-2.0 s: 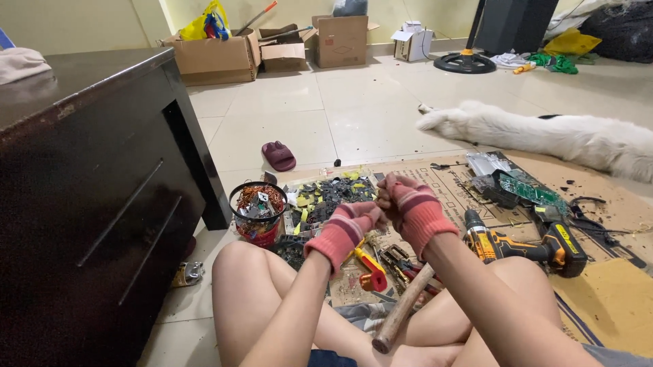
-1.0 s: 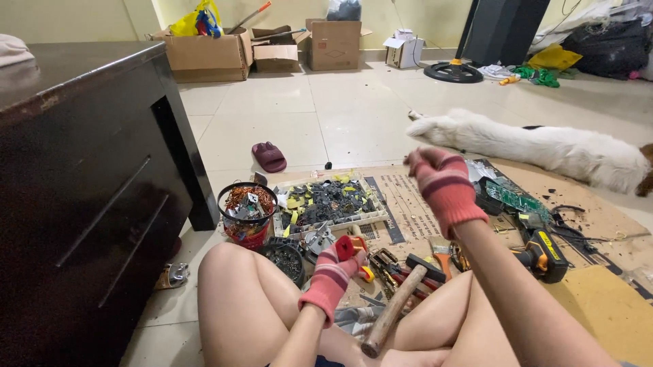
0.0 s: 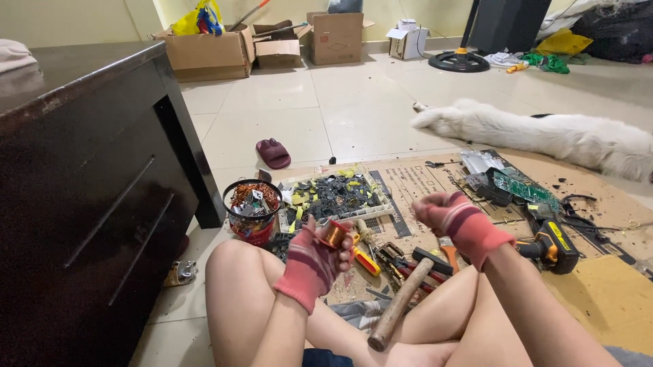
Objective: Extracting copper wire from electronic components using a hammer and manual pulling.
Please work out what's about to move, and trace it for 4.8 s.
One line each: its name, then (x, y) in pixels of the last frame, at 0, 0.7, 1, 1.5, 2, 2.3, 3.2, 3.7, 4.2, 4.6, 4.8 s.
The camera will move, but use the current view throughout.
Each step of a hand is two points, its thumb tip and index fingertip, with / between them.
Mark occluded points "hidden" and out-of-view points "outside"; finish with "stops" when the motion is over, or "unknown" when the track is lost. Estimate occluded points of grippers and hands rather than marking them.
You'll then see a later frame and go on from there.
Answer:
red spool of copper wire: (334, 236) (320, 269) (309, 294) (309, 294) (309, 294) (309, 294) (309, 294) (309, 294) (309, 294) (349, 296) (358, 296)
bundle of thin copper wire: hidden (387, 143) (382, 99) (436, 123) (433, 117) (389, 229) (356, 205) (418, 125) (427, 144) (381, 176) (356, 193)
left hand: (312, 217)/(351, 226) (344, 228)/(343, 227) (374, 194)/(377, 192) (362, 232)/(359, 237) (339, 188)/(341, 190) (334, 157)/(331, 157) (349, 183)/(354, 186) (335, 165)/(336, 177) (354, 185)/(354, 177) (355, 117)/(352, 107) (323, 152)/(320, 149)
right hand: (413, 209)/(408, 210) (397, 104)/(391, 120) (397, 54)/(387, 67) (420, 124)/(429, 118) (442, 110)/(434, 105) (382, 217)/(377, 204) (347, 189)/(333, 179) (406, 124)/(393, 122) (424, 143)/(426, 144) (335, 208)/(333, 210) (350, 174)/(344, 185)

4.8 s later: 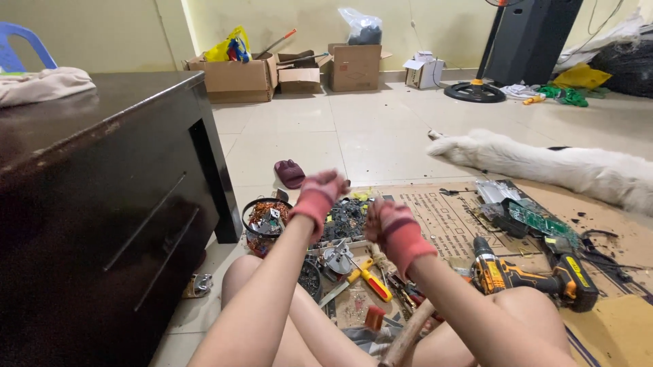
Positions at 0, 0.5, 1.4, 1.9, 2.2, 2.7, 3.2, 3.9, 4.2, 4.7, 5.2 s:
red spool of copper wire: (374, 318) (365, 302) stops
bundle of thin copper wire: (374, 217) (379, 227) (404, 295) (399, 309) (402, 292) (376, 261) (355, 259) (374, 264) (431, 241) (376, 244) hidden
left hand: (344, 177)/(340, 174) (361, 252)/(368, 251) (393, 281)/(395, 277) (395, 298)/(390, 295) (393, 291)/(387, 286) (384, 273)/(378, 267) (348, 251)/(342, 257) (378, 279)/(372, 264) (392, 322)/(404, 314) (379, 238)/(383, 229) (359, 173)/(367, 182)
right hand: (369, 199)/(363, 209) (389, 205)/(379, 215) (397, 270)/(392, 276) (387, 282)/(389, 287) (396, 275)/(395, 276) (390, 258)/(383, 259) (430, 270)/(430, 257) (375, 273)/(373, 264) (438, 241)/(438, 237) (370, 287)/(372, 275) (367, 271)/(367, 259)

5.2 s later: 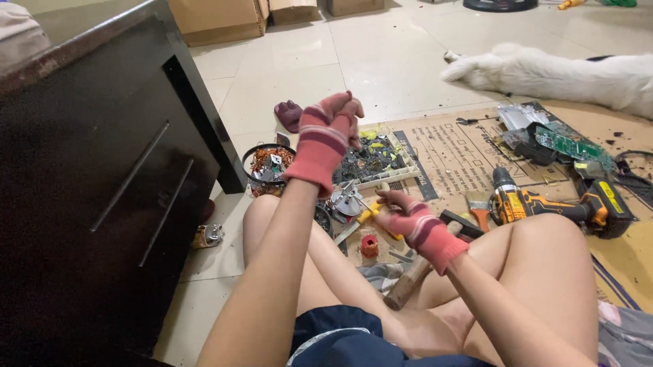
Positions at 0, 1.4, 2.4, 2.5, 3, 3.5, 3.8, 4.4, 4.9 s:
red spool of copper wire: (369, 246) (369, 246) (380, 233) (374, 244) (391, 201) (399, 206) (399, 209) (376, 210) (363, 209)
bundle of thin copper wire: hidden (402, 169) (374, 180) (376, 173) (418, 147) (440, 170) (447, 184) (454, 192) (413, 229)
left hand: (356, 101)/(366, 112) (372, 183)/(376, 174) (360, 211)/(362, 207) (353, 209)/(352, 196) (395, 209)/(396, 200) (392, 194)/(393, 201) (411, 204)/(399, 200) (361, 197)/(373, 211) (367, 207)/(363, 208)
right hand: (374, 212)/(374, 199) (420, 150)/(420, 138) (376, 174)/(375, 171) (377, 168)/(378, 164) (419, 144)/(418, 149) (439, 165)/(436, 169) (450, 180)/(445, 186) (457, 186)/(451, 190) (417, 226)/(413, 229)

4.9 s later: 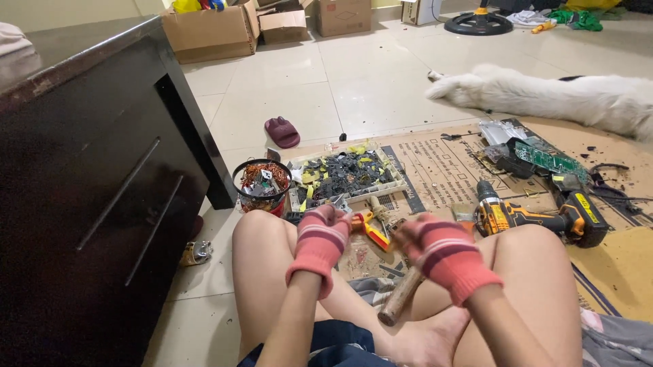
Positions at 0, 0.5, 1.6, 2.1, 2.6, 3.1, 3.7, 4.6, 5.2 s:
red spool of copper wire: (352, 221) (353, 211) (340, 219) (360, 223) (326, 240) (349, 249) (386, 227) (382, 212) (354, 229)
bundle of thin copper wire: (401, 241) (407, 250) (393, 266) (398, 258) (424, 248) (440, 193) (375, 201) (433, 204) (450, 186)
left hand: (356, 220)/(352, 221) (352, 216)/(346, 192) (323, 214)/(335, 218) (345, 212)/(355, 221) (309, 223)/(331, 236) (347, 227)/(343, 237) (369, 221)/(375, 225) (393, 209)/(389, 197) (341, 204)/(359, 212)
right hand: (405, 238)/(401, 240) (400, 226)/(397, 229) (393, 240)/(381, 245) (395, 235)/(387, 236) (420, 221)/(412, 223) (439, 172)/(432, 172) (375, 200)/(371, 202) (421, 189)/(418, 194) (438, 173)/(445, 185)

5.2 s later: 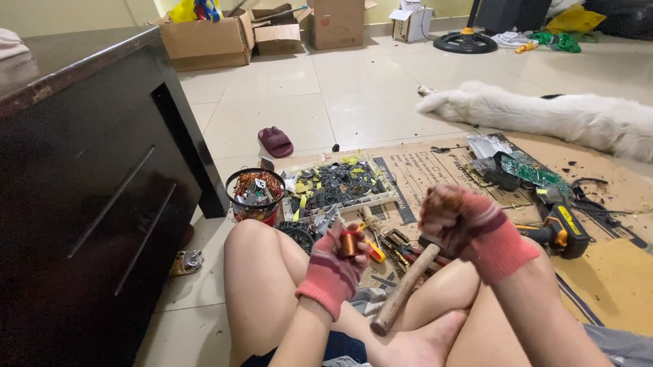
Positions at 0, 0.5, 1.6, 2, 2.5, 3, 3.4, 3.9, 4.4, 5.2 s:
red spool of copper wire: (350, 243) (319, 235) (302, 241) (306, 244) (335, 258) (287, 254) (237, 246) (298, 219) (334, 211) (326, 229)
bundle of thin copper wire: (444, 202) (500, 188) (407, 234) (415, 234) (405, 192) (385, 189) (471, 202) (427, 216) (396, 257) (378, 265)
left hand: (337, 218)/(355, 226) (313, 221)/(320, 222) (298, 218)/(305, 228) (304, 222)/(313, 236) (346, 238)/(342, 244) (294, 232)/(300, 237) (240, 224)/(242, 230) (309, 197)/(305, 206) (343, 192)/(350, 200) (330, 206)/(338, 209)
right hand: (432, 190)/(439, 201) (493, 184)/(501, 185) (402, 233)/(403, 220) (406, 208)/(404, 209) (402, 197)/(406, 188) (391, 188)/(388, 180) (475, 202)/(469, 198) (417, 216)/(430, 221) (379, 232)/(375, 240) (365, 241)/(359, 245)

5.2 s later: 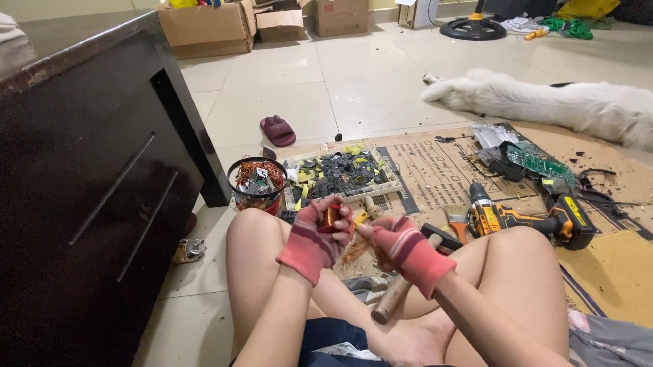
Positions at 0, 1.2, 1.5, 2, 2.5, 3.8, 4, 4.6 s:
red spool of copper wire: (330, 218) (288, 221) (340, 217) (337, 224) (334, 222) (300, 218) (359, 209) (342, 240)
bundle of thin copper wire: (382, 255) (461, 191) (367, 240) (398, 178) (375, 256) (463, 192) (372, 195) (388, 189)
left hand: (334, 195)/(341, 199) (299, 200)/(290, 210) (352, 203)/(353, 204) (350, 209)/(348, 210) (346, 202)/(348, 203) (305, 199)/(304, 201) (369, 195)/(366, 195) (340, 219)/(343, 222)
right hand: (369, 231)/(362, 235) (459, 215)/(461, 198) (364, 214)/(361, 215) (402, 190)/(397, 187) (361, 230)/(361, 244) (468, 188)/(456, 175) (382, 212)/(367, 200) (393, 205)/(395, 208)

